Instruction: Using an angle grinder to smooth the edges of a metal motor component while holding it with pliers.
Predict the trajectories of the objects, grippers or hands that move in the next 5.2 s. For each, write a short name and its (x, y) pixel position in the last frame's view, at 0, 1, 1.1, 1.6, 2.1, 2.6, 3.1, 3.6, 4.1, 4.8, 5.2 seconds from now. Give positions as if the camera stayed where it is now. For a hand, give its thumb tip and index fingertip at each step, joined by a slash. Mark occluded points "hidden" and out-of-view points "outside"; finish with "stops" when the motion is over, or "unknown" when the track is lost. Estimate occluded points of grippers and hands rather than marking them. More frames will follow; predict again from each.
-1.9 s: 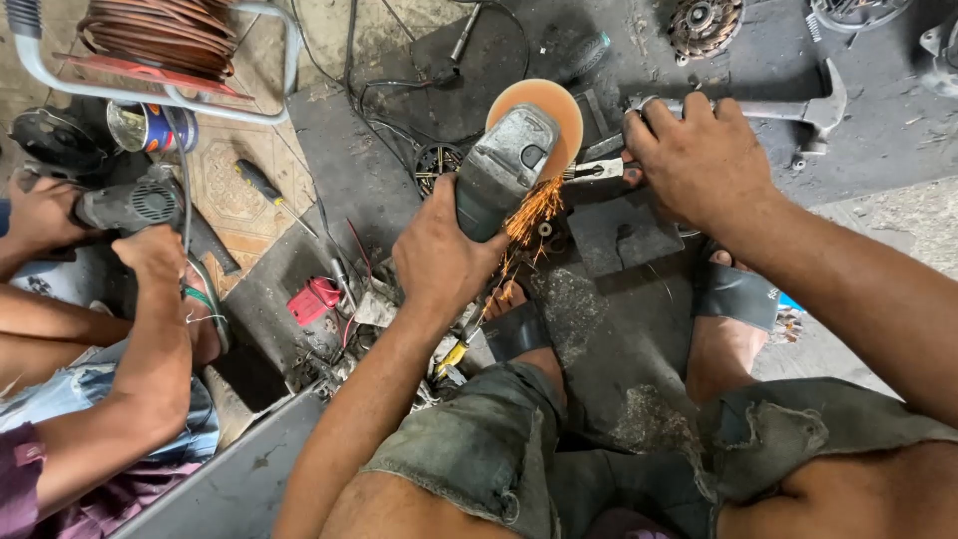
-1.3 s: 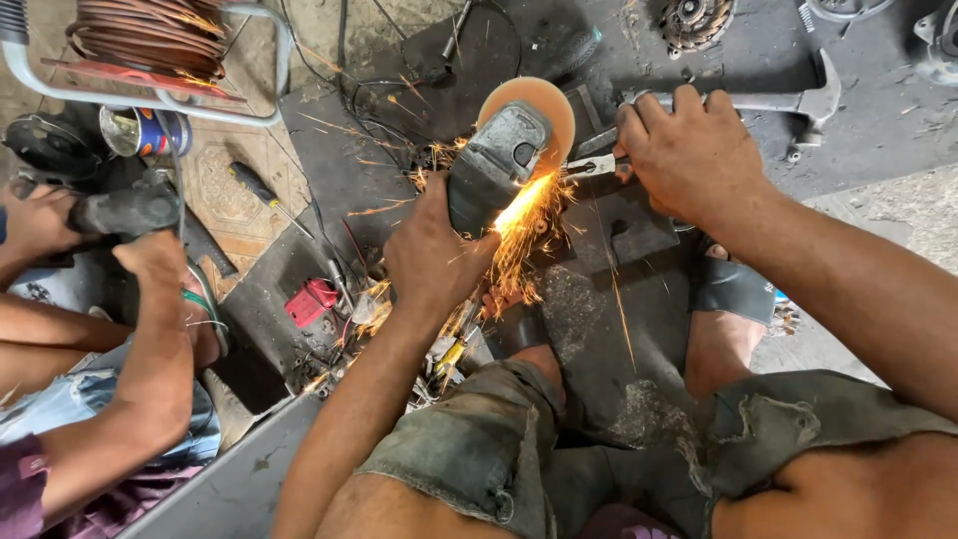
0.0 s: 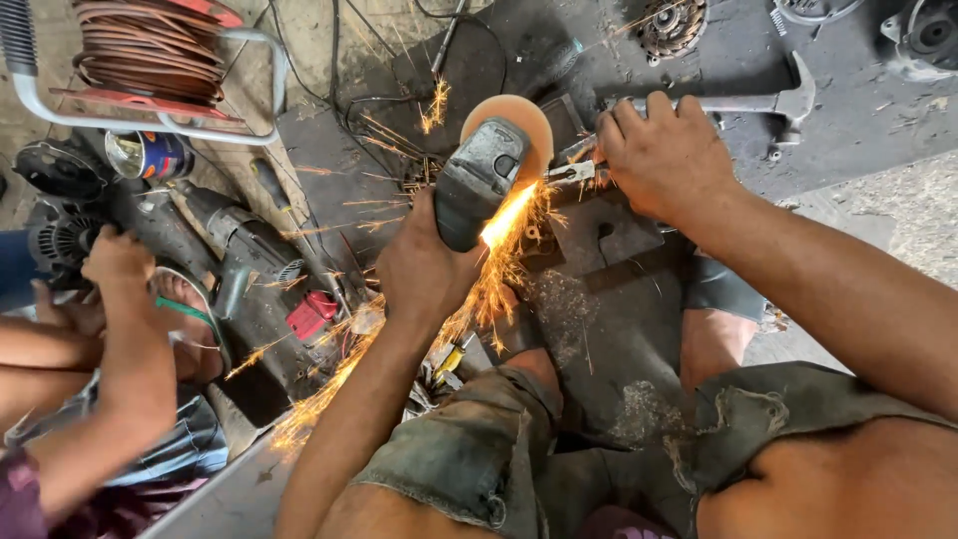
left hand: (476, 244)/(439, 197) (479, 249)/(429, 192) (475, 247)/(434, 201) (475, 254)/(436, 204) (484, 244)/(436, 212) (493, 246)/(450, 215) (491, 250)/(432, 199) (484, 243)/(446, 200) stops
right hand: (614, 156)/(622, 125) (612, 159)/(619, 124) (616, 160)/(617, 124) (614, 153)/(624, 126) (613, 159)/(626, 131) (607, 157)/(623, 123) (637, 153)/(615, 124) (611, 159)/(611, 108) (609, 146)/(613, 107) (611, 139)/(614, 107) (608, 150)/(610, 103)

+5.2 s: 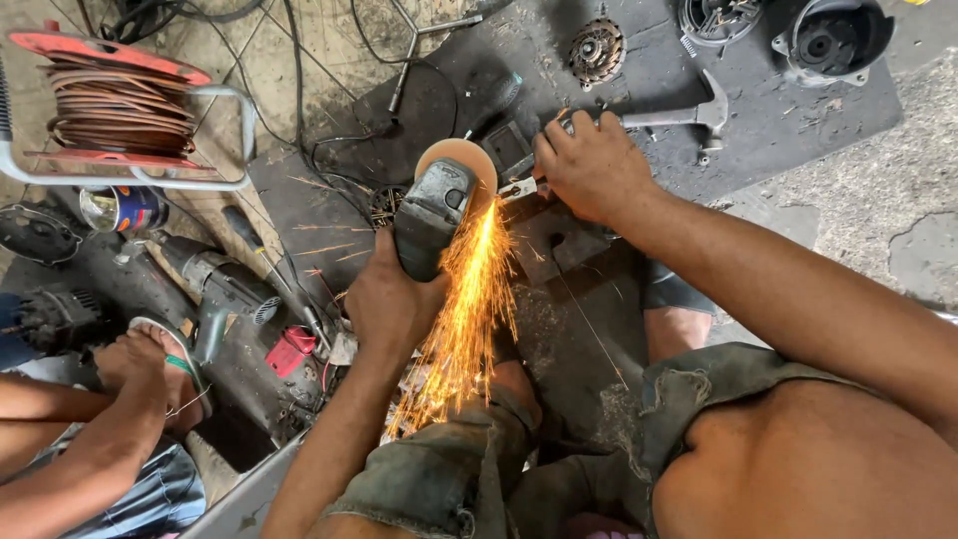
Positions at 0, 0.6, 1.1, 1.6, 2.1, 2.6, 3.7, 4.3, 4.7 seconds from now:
angle grinder with orange disc: (436, 207) (437, 211) (423, 205) (397, 189) (408, 177) (410, 182) (395, 184) (401, 171) (399, 181)
orange-handled pliers: (530, 186) (531, 185) (530, 186) (552, 209) (545, 238) (538, 242) (540, 225) (524, 241) (524, 239)
small metal motor component: (498, 195) (500, 194) (493, 195) (515, 209) (511, 232) (504, 237) (501, 212) (489, 229) (488, 228)
left hand: (439, 278)/(398, 238) (439, 282)/(398, 239) (434, 273)/(386, 241) (438, 262)/(362, 230) (459, 251)/(391, 221) (467, 255)/(394, 224) (452, 250)/(390, 230) (466, 250)/(400, 227) (459, 248)/(396, 226)
right hand: (551, 177)/(546, 135) (550, 180)/(546, 135) (552, 172)/(551, 140) (587, 223)/(548, 157) (585, 256)/(522, 199) (577, 254)/(515, 203) (570, 252)/(537, 198) (554, 273)/(511, 210) (553, 271)/(512, 208)

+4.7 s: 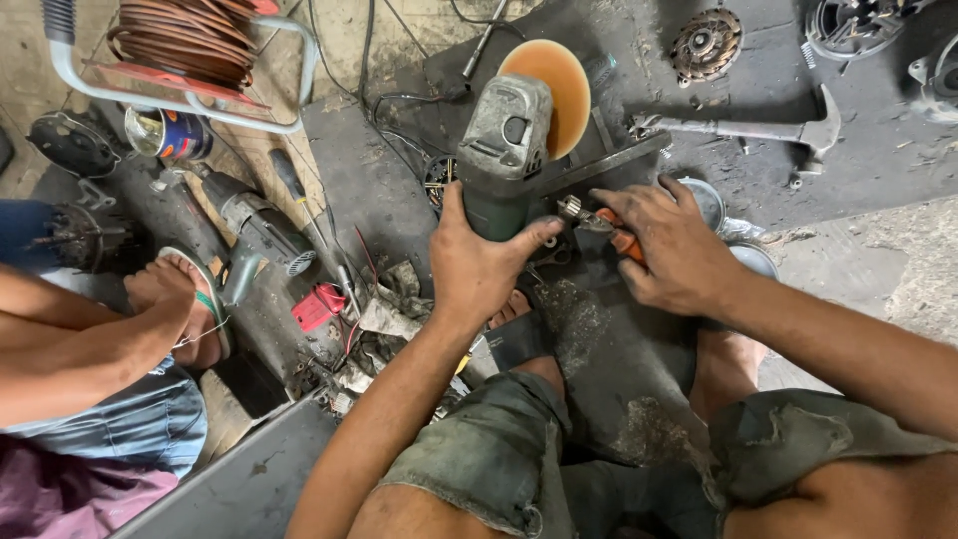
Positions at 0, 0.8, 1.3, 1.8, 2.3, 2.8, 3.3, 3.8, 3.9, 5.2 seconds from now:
angle grinder with orange disc: (507, 138) (497, 144) (494, 150) (487, 157) (508, 166) stops
orange-handled pliers: (606, 225) (641, 188) (678, 175) (676, 173) (631, 178) (623, 173) stops
small metal motor component: (570, 207) (607, 152) (670, 125) (641, 135) (588, 175) (582, 175) stops
left hand: (561, 218)/(488, 186) (552, 216)/(476, 187) (538, 230)/(476, 199) (527, 233)/(467, 203) (515, 240)/(458, 191) (512, 244)/(465, 191) (509, 246)/(466, 192) (509, 245)/(470, 193) (510, 245)/(470, 195) (503, 249)/(468, 199)
right hand: (629, 262)/(601, 189) (640, 236)/(653, 197) (664, 231)/(678, 208) (698, 222)/(708, 173) (660, 197)/(686, 173) (661, 186)/(676, 171) (664, 173)/(677, 169) (667, 174)/(678, 174) (666, 176)/(675, 175) (660, 177)/(670, 170)

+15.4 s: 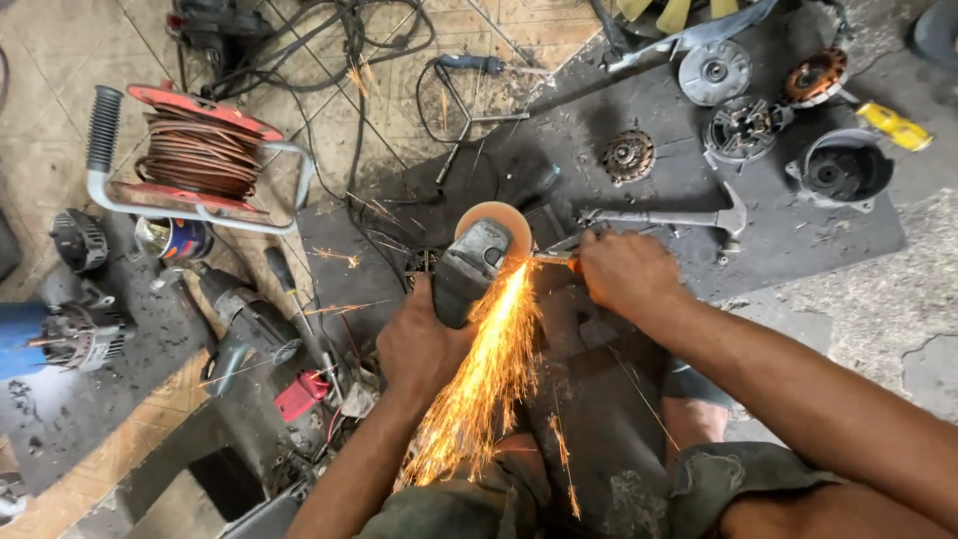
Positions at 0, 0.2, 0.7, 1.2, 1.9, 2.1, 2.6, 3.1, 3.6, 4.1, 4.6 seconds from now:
right hand: (600, 258)/(606, 253) (600, 258)/(605, 252) (602, 261)/(606, 252) (599, 266)/(602, 255) (596, 261)/(598, 252) (594, 262)/(597, 255) (595, 261)/(601, 251) (592, 261)/(599, 253) (591, 259)/(596, 248) (607, 286)/(613, 276) (614, 295)/(615, 280)

